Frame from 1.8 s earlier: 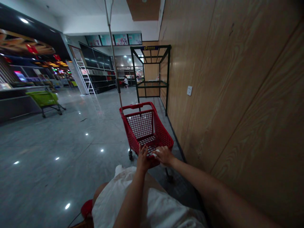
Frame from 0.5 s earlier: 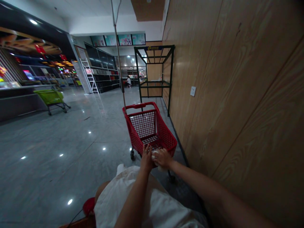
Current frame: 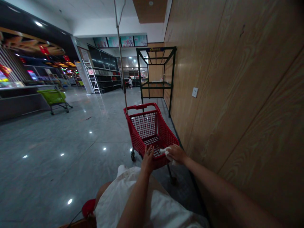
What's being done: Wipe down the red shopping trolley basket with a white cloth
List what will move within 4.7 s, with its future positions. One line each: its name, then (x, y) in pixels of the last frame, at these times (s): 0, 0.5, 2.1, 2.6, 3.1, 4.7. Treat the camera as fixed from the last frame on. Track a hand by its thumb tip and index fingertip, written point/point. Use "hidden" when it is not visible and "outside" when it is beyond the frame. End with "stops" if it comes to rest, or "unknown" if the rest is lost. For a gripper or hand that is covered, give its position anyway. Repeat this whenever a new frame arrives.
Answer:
red shopping trolley: (152, 136) (151, 137) (152, 137) (156, 136) (160, 137) (162, 135)
white cloth: (168, 154) (155, 157) hidden (165, 155) (166, 154) (153, 145)
left hand: (154, 160)/(154, 147) (154, 163)/(153, 147) (156, 163)/(157, 150) (151, 158)/(156, 147) (156, 160)/(159, 155) (147, 155)/(150, 148)
right hand: (167, 154)/(165, 151) (152, 159)/(152, 157) unknown

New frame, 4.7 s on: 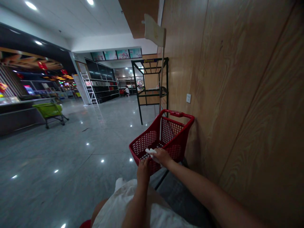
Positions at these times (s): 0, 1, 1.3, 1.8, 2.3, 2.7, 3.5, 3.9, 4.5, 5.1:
red shopping trolley: (161, 143) (164, 144) stops
white cloth: (152, 154) (170, 142) (148, 154) (180, 142) (162, 151) (152, 157) (169, 155) (152, 164) (185, 146) (150, 165)
left hand: (146, 165)/(149, 157) (145, 166)/(144, 154) (145, 167)/(144, 155) (144, 168)/(143, 154) (145, 169)/(143, 155) stops
right hand: (153, 157)/(149, 153) (171, 144)/(166, 140) (149, 157)/(146, 153) (178, 141)/(175, 138) (160, 154)/(158, 148) (151, 159)/(149, 152) (162, 153)/(163, 150) (147, 162)/(148, 157) (182, 144)/(182, 141) (145, 162)/(145, 159)

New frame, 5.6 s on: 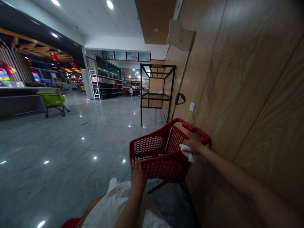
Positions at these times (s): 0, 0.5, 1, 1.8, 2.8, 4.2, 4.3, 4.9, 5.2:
white cloth: (187, 152) (156, 166) (162, 165) (145, 167) (186, 157) (182, 160) (186, 158) (158, 165) (143, 167)
right hand: (182, 150)/(183, 147) (150, 161)/(152, 158) (159, 162)/(160, 158) (143, 165)/(144, 160) (182, 154)/(183, 150) (178, 155)/(179, 153) (182, 154)/(182, 151) (155, 161)/(157, 158) (140, 162)/(141, 161)

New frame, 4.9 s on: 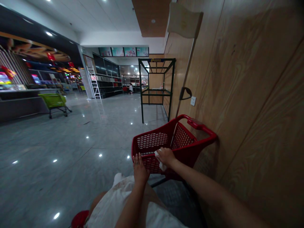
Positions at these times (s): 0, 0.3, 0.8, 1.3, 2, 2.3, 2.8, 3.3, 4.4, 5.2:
red shopping trolley: (170, 149) (171, 149) (171, 149) (171, 150) (172, 150) (170, 149) (164, 148) (151, 143) (143, 144) (144, 144)
white cloth: (160, 160) (146, 162) (168, 159) (167, 160) (172, 158) (193, 147) (181, 147) (163, 146) (165, 130) (164, 127)
left hand: (146, 167)/(139, 153) (144, 168)/(140, 155) (145, 170)/(140, 154) (147, 169)/(141, 155) (146, 170)/(141, 156) (146, 169)/(141, 155) (158, 163)/(157, 149) (148, 153)/(150, 141) (166, 144)/(161, 146) (163, 146)/(159, 145)
right hand: (157, 156)/(158, 154) (142, 158)/(143, 157) (166, 155)/(165, 153) (163, 156)/(164, 154) (169, 154)/(168, 152) (192, 146)/(187, 142) (179, 144)/(176, 141) (163, 146)/(159, 144) (164, 127)/(162, 128) unknown

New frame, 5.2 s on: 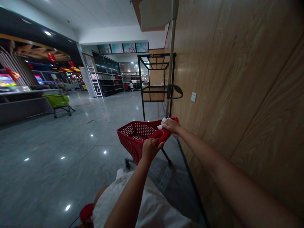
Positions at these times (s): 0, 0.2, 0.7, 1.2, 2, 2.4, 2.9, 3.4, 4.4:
red shopping trolley: (143, 141) (145, 140) (148, 139) (149, 138) (149, 138) (149, 139) (150, 139) (161, 138) (160, 139)
white cloth: (163, 124) (163, 124) (158, 131) (164, 132) (165, 131) (175, 130) (166, 138) (165, 140) (164, 142)
left hand: (162, 142)/(159, 141) (155, 141)/(153, 140) (142, 133)/(142, 130) (152, 133)/(151, 129) (153, 134)/(152, 130) (154, 134)/(153, 130) (140, 135)/(144, 130) (156, 134)/(156, 127) (151, 139)/(149, 142)

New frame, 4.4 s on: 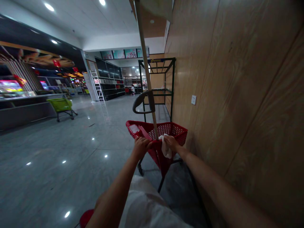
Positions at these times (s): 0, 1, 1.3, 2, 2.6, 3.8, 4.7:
red shopping trolley: (161, 142) (157, 148) (156, 146) (147, 139) (142, 136) (150, 133) (148, 134)
white cloth: (165, 146) (163, 155) (153, 155) (153, 152) hidden (149, 141) hidden
left hand: (152, 143)/(150, 146) (145, 146)/(144, 146) (142, 146)/(141, 145) (134, 140)/(133, 140) (133, 138)/(131, 138) (142, 133)/(141, 134) (139, 135)/(139, 136)
right hand: (162, 138)/(161, 141) (163, 150)/(162, 147) (151, 145)/(147, 141) (150, 147)/(149, 146) unknown

